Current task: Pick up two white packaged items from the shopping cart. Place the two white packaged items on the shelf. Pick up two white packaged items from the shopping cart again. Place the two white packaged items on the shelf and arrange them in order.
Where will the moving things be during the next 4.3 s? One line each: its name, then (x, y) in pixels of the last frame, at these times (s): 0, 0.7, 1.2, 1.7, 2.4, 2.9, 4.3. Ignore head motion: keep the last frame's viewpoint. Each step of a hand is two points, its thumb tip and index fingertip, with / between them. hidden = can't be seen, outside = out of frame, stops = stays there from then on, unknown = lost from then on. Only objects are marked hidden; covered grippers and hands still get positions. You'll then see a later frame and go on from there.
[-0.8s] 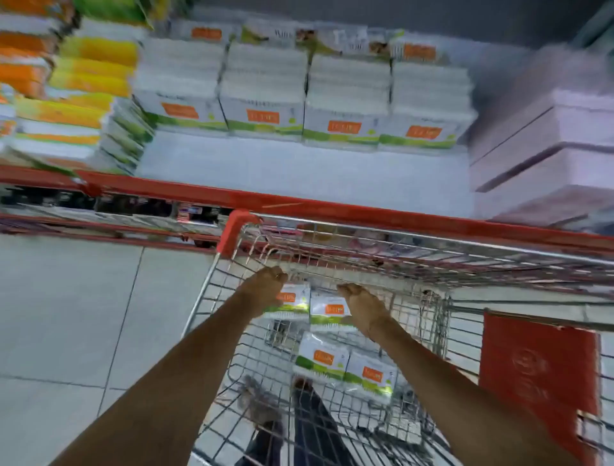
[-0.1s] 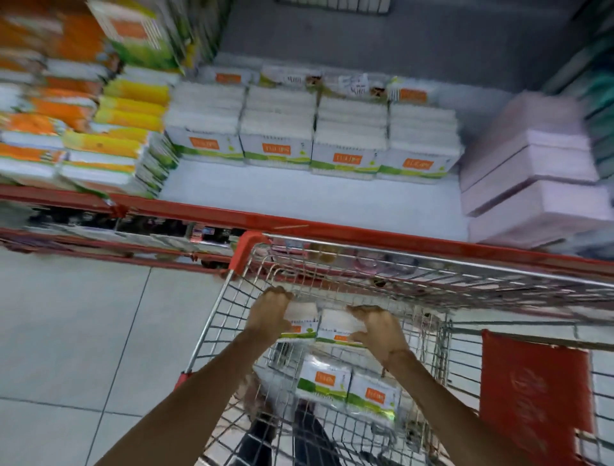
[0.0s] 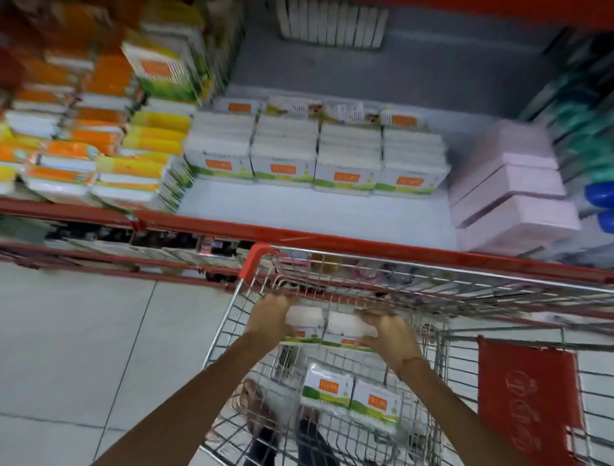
white cotton swab pack with orange label: (302, 325) (221, 190) (218, 202) (203, 198) stops
white cotton swab pack with orange label: (347, 330) (286, 194) (267, 208) stops
white cotton swab pack with orange label: (327, 386) (327, 386) (327, 386) (327, 386) (340, 386) (335, 387) (358, 213)
white cotton swab pack with orange label: (376, 404) (376, 404) (376, 404) (376, 404) (369, 395) (372, 394) (415, 220)
left hand: (301, 332)/(297, 299) (206, 206)/(207, 162) (202, 214)/(204, 171) (277, 247)/(279, 240) (328, 389)/(330, 364) (320, 386)/(332, 360) (357, 221)/(350, 183)
right hand: (353, 340)/(354, 306) (296, 209)/(299, 164) (273, 221)/(280, 181) (304, 261)/(307, 258) (376, 401)/(376, 380) (376, 405)/(377, 372) (408, 232)/(417, 194)

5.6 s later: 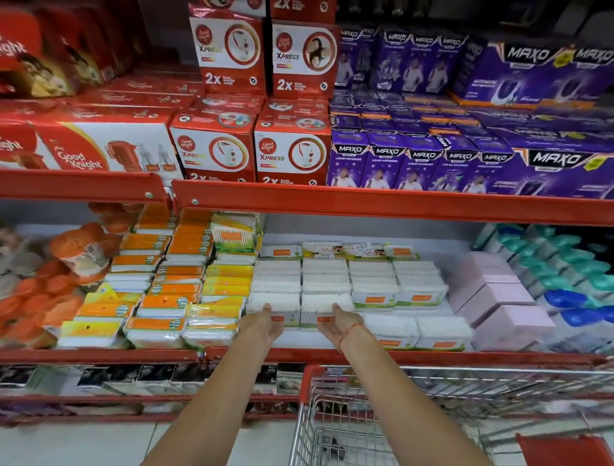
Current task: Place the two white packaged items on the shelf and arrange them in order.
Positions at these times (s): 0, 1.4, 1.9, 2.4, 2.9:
white cotton swab pack with orange label: (391, 331) (384, 307) stops
white cotton swab pack with orange label: (442, 332) (438, 307) (430, 305) stops
left hand: (270, 304)/(272, 315) (374, 305)/(372, 319) (296, 313)/(282, 266) (299, 318)/(284, 266) (395, 316)/(374, 260)
right hand: (329, 305)/(326, 315) (431, 304)/(421, 323) (310, 318)/(324, 256) (306, 316)/(327, 256) (418, 315)/(422, 257)

